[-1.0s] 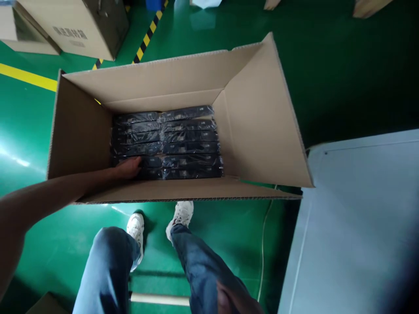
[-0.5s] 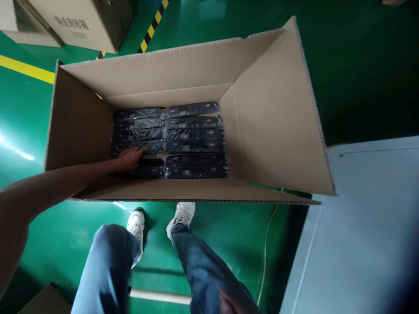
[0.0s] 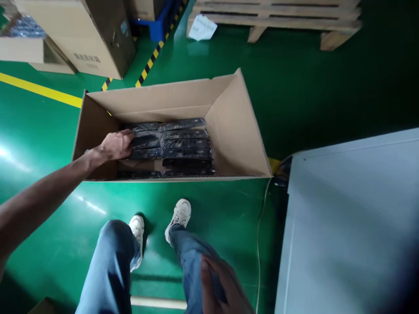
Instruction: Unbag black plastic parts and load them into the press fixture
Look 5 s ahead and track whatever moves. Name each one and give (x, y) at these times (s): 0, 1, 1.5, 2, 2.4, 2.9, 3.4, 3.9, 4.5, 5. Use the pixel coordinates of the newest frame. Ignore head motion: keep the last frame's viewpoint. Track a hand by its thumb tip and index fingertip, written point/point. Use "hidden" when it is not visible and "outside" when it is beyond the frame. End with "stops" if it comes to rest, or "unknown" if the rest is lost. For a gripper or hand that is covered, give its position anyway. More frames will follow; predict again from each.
long black plastic part: (139, 142) hidden hidden outside hidden hidden outside hidden outside hidden
clear plastic bag: (141, 142) hidden outside outside outside outside outside hidden outside hidden

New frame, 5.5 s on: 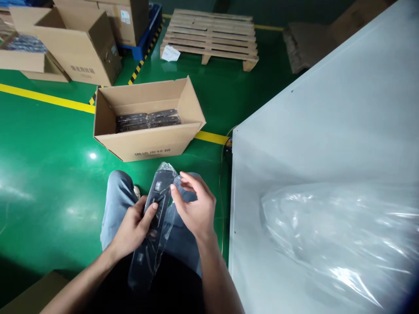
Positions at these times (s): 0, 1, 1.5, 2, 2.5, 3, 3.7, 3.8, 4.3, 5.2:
long black plastic part: (152, 227) (150, 223) (147, 220) (143, 213) (138, 206) (142, 224) (172, 227) (173, 232) (173, 227) (173, 241)
clear plastic bag: (156, 224) (158, 222) (160, 229) (151, 191) (154, 210) (160, 234) (183, 237) (184, 239) (184, 251) (193, 253)
left hand: (158, 202)/(161, 205) (153, 194)/(160, 197) (156, 194)/(161, 201) unknown
right hand: (173, 185)/(177, 173) (187, 179)/(178, 179) (191, 180)/(180, 177) (157, 218)/(156, 202) (179, 224)/(176, 192) (188, 177)/(180, 186) (202, 193)/(184, 194) (204, 194)/(185, 192) (217, 204)/(202, 201) (220, 203)/(206, 200)

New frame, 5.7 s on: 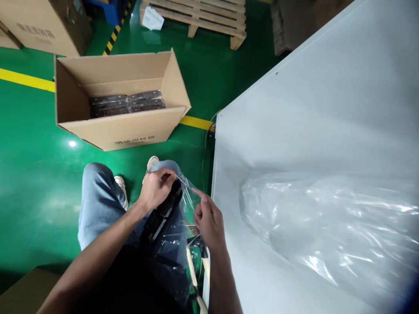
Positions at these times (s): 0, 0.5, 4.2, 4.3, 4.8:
clear plastic bag: (172, 237) (173, 224) outside stops
left hand: (173, 174)/(175, 176) (161, 164)/(154, 165) unknown
right hand: (203, 192)/(191, 188) (208, 189)/(200, 184) unknown

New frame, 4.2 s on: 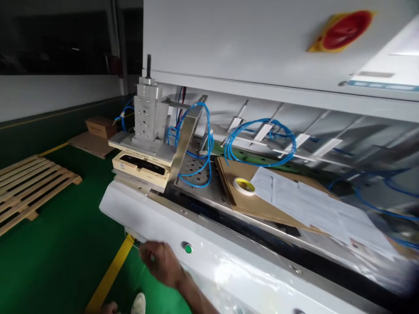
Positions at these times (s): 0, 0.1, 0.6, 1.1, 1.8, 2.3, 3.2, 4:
long black plastic part: (142, 164) (142, 164) (138, 161) (139, 247) (246, 260) (244, 260) (240, 259) (224, 250)
clear plastic bag: (223, 262) (223, 262) (223, 262) (223, 262) (222, 269) (231, 269) (239, 253) (228, 242)
right hand: (144, 253)/(136, 255) (138, 200)/(135, 193) (139, 162)/(141, 157) (130, 255)/(132, 229) (245, 292)/(241, 278) (245, 296)/(241, 280) (256, 295)/(250, 283) (247, 255)/(245, 259)

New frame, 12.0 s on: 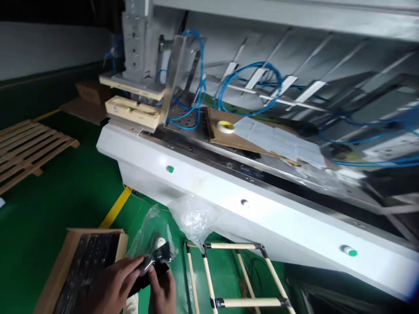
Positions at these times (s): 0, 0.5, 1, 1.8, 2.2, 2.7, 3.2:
long black plastic part: (145, 269) (231, 226) (230, 213) (209, 164) (153, 139) (138, 103) (138, 104)
clear plastic bag: (151, 240) (198, 175) (216, 171) (216, 155) (216, 155) hidden hidden
left hand: (135, 268)/(145, 258) (207, 155)/(201, 162) (209, 157)/(210, 155) (191, 173)/(193, 161) (147, 144)/(149, 128) (149, 179)/(149, 167) (137, 175)/(140, 165)

